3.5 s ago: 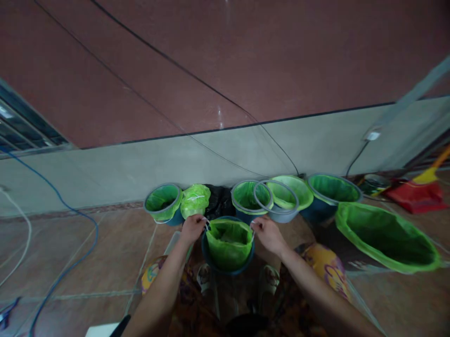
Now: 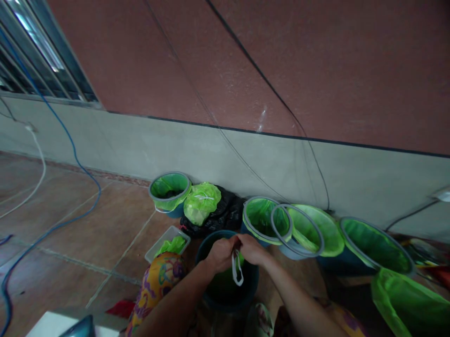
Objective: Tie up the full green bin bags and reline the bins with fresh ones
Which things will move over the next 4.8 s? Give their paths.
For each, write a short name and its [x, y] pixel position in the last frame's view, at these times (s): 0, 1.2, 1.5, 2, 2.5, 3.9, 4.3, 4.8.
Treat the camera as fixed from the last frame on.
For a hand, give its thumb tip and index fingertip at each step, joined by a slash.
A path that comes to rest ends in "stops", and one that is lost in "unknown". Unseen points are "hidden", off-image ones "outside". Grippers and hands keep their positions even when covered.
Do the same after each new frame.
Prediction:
full green drawstring bin bag: [226, 278] [230, 274] [232, 267] stops
left hand: [236, 253]/[239, 246] [232, 248]/[232, 249] [227, 246]/[229, 244] [230, 244]/[231, 248] [229, 241]/[228, 250] [237, 239]/[237, 248] [236, 242]/[236, 240] [234, 250]/[236, 248]
right hand: [241, 249]/[231, 247] [238, 246]/[238, 250] [241, 241]/[241, 243] [243, 243]/[242, 245] [249, 247]/[247, 247] [245, 240]/[234, 231] [239, 245]/[239, 249] [241, 253]/[239, 254]

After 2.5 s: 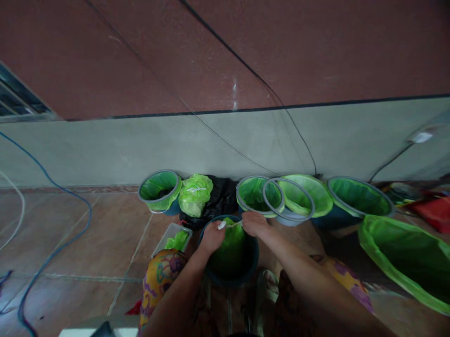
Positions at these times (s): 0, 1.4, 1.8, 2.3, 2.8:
left hand: [224, 226]/[224, 234] [231, 222]/[232, 230] [230, 225]/[230, 223] [230, 232]/[231, 230] [227, 230]/[232, 227]
right hand: [245, 226]/[243, 226] [239, 221]/[228, 215] [234, 227]/[235, 231] [237, 233]/[236, 234] [235, 228]/[232, 231]

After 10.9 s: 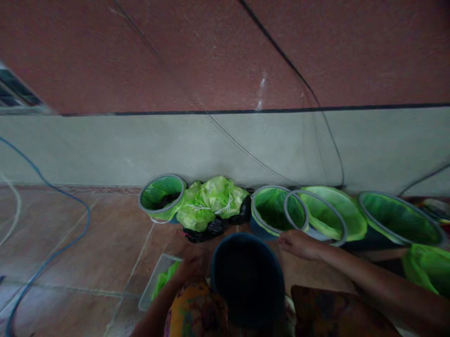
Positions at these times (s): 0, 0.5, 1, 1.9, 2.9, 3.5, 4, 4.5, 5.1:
fresh green bin bag: [165, 280] [165, 280] [170, 281] [170, 248] [296, 247] [264, 329] outside outside [282, 297]
left hand: [201, 262]/[203, 265] [173, 298]/[169, 288] [164, 280]/[166, 282] [141, 282]/[151, 273] [134, 288]/[157, 249] [208, 318]/[215, 291] outside [216, 302]/[227, 283] [119, 286]/[143, 242]
right hand: [279, 245]/[283, 250] [213, 254]/[212, 256] [192, 263]/[190, 258] [192, 185]/[195, 189] outside/[421, 279] outside/[258, 287] [288, 277]/[266, 258] [306, 294]/[278, 265] outside/[435, 244]

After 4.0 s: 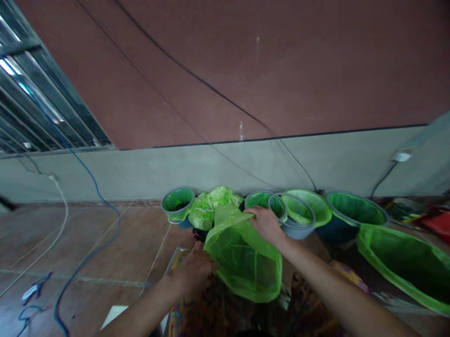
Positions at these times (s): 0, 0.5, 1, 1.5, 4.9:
fresh green bin bag: [244, 256] [252, 257] [242, 218] [246, 240] [238, 248]
left hand: [212, 271]/[219, 264] [216, 230]/[222, 225] [176, 214]/[183, 202] [195, 252]/[207, 235] [216, 257]/[214, 242]
right hand: [252, 221]/[242, 215] [258, 224]/[247, 215] [309, 198]/[302, 192] [306, 255]/[292, 248] [253, 235]/[248, 238]

